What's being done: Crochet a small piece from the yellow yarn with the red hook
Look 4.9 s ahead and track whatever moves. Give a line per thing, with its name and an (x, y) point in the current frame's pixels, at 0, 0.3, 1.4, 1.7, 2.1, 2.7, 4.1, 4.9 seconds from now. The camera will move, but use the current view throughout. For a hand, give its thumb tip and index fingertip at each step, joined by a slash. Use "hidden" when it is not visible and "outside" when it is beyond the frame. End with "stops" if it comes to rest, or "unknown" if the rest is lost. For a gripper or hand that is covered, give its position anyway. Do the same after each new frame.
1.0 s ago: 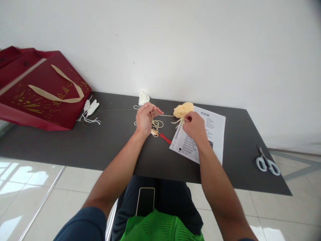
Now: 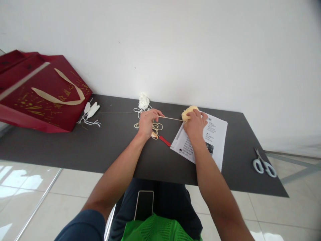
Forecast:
red crochet hook: (165, 141) (165, 141) (164, 132) (171, 125) (176, 119) (182, 123) (179, 132) (174, 123)
small yellow crochet piece: (154, 135) (154, 135) (157, 129) (166, 123) (172, 120) (179, 124) (174, 134) (169, 123)
left hand: (156, 116)/(158, 122) (170, 122)/(173, 124) (154, 112)/(157, 113) (157, 121)/(168, 114) (169, 124)/(169, 121) (158, 115)/(159, 116) (164, 124)/(163, 126) (169, 122)/(169, 119)
right hand: (189, 121)/(185, 115) (173, 126)/(169, 112) (165, 131)/(162, 133) (171, 123)/(169, 125) (173, 121)/(173, 121) (172, 126)/(174, 128) (168, 136)/(174, 141) (174, 124)/(176, 116)

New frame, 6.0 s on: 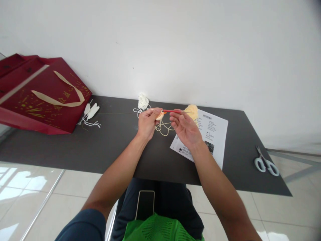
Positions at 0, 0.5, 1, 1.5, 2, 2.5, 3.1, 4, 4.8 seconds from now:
red crochet hook: (172, 111) (181, 115) (178, 118) (182, 117) (187, 115) (180, 118) (189, 117) (186, 119) (180, 119)
small yellow crochet piece: (160, 116) (171, 122) (170, 122) (173, 120) (169, 115) (170, 117) (179, 115) (176, 116) (171, 117)
left hand: (162, 108)/(163, 111) (172, 116)/(173, 115) (172, 116)/(171, 116) (177, 126)/(176, 116) (165, 118)/(164, 124) (168, 126)/(165, 133) (169, 123)/(172, 120) (168, 129)/(170, 124) (175, 118)/(168, 108)
right hand: (180, 115)/(176, 111) (175, 118)/(183, 114) (172, 119)/(176, 116) (176, 116)/(179, 114) (181, 113)/(184, 115) (176, 116)/(177, 117) (181, 114)/(187, 114) (178, 117)/(183, 117) (174, 117)/(177, 116)

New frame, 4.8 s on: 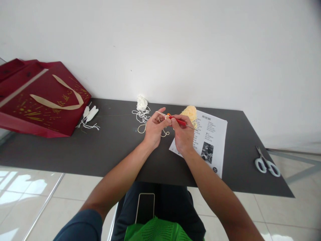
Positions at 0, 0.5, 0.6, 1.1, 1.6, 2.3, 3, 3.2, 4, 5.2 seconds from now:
red crochet hook: (178, 120) (179, 118) (179, 118) (177, 126) (178, 119) (178, 121) (180, 120) (180, 120) (185, 118) (186, 122)
small yellow crochet piece: (169, 118) (167, 122) (165, 122) (163, 120) (165, 125) (166, 123) (166, 123) (165, 122) stops
left hand: (172, 119)/(166, 109) (169, 121)/(163, 108) (168, 119)/(163, 108) (166, 120)/(162, 109) (167, 125)/(167, 110) (170, 122)/(164, 108) (169, 121)/(160, 104) (168, 121)/(161, 106) (167, 120)/(160, 107) (166, 119)/(160, 109)
right hand: (172, 119)/(175, 118) (173, 117)/(176, 117) (175, 116)/(177, 117) (169, 123)/(168, 121) (173, 118)/(174, 118) (170, 121)/(176, 119) (173, 119)/(176, 119) (174, 118)/(177, 119) (179, 117)/(182, 118) (177, 120)/(182, 120)

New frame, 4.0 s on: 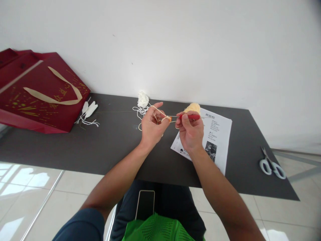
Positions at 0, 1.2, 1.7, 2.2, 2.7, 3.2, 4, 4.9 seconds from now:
red crochet hook: (190, 116) (191, 120) (179, 134) (181, 124) (191, 119) (191, 117) (184, 117) (183, 119)
left hand: (170, 118)/(163, 104) (169, 117)/(162, 106) (164, 114)/(157, 106) (166, 114)/(161, 104) (170, 118)/(161, 103) (168, 120)/(163, 103) (170, 117)/(163, 103) (168, 115)/(164, 105)
right hand: (183, 115)/(187, 116) (182, 119)/(187, 118) (169, 129)/(168, 125) (172, 123)/(173, 120) (180, 119)/(185, 118) (182, 117)/(187, 117) (179, 114)/(180, 116) (176, 118)/(176, 116)

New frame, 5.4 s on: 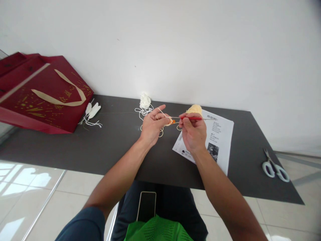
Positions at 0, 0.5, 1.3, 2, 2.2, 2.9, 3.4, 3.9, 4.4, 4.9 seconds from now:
red crochet hook: (192, 118) (194, 118) (192, 119) (187, 117) (184, 118) (188, 119) (191, 122) (182, 130) (182, 130) (192, 122)
small yellow crochet piece: (170, 122) (169, 124) (164, 128) (169, 122) (168, 122) (168, 121) (167, 121) (167, 119) (167, 118) (170, 123)
left hand: (173, 119)/(166, 106) (171, 121)/(166, 106) (167, 126)/(172, 116) (172, 120)/(171, 115) (171, 119)/(168, 107) (169, 119)/(164, 105) (168, 118)/(164, 105) (167, 116)/(162, 106) (169, 115)/(164, 107) (174, 121)/(168, 108)
right hand: (182, 117)/(188, 117) (184, 118)/(190, 118) (184, 120)/(188, 119) (184, 115)/(185, 116) (180, 117)/(182, 116) (181, 118)/(184, 119) (182, 120)/(186, 120) (174, 128)/(175, 124) (172, 127)/(172, 123) (182, 121)/(186, 120)

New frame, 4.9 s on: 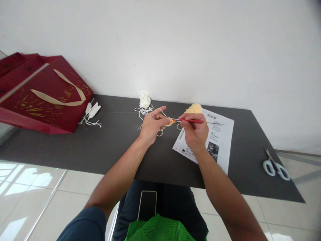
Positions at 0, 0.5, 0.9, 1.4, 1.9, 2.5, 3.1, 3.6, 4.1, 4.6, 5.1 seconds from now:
red crochet hook: (192, 121) (195, 118) (194, 118) (186, 117) (184, 124) (186, 118) (193, 117) (193, 118) (192, 120) (188, 118) (185, 118)
small yellow crochet piece: (170, 122) (170, 123) (170, 123) (168, 121) (169, 120) (168, 121) (168, 122) (166, 126) (162, 128) (166, 125) (171, 121)
left hand: (174, 120)/(167, 107) (171, 121)/(168, 105) (171, 121)/(169, 111) (172, 118)/(169, 109) (171, 116)/(165, 103) (172, 118)/(168, 106) (171, 119)/(168, 106) (168, 123)/(171, 110) (166, 126)/(172, 117) (171, 122)/(170, 119) (174, 119)/(168, 103)
right hand: (181, 120)/(186, 119) (185, 117)/(191, 118) (185, 117)/(191, 117) (181, 115)/(183, 116) (176, 122)/(176, 117) (180, 118)/(184, 116) (184, 117)/(191, 117) (184, 118)/(190, 117) (184, 120)/(189, 119) (184, 117)/(186, 117) (181, 116)/(183, 116)

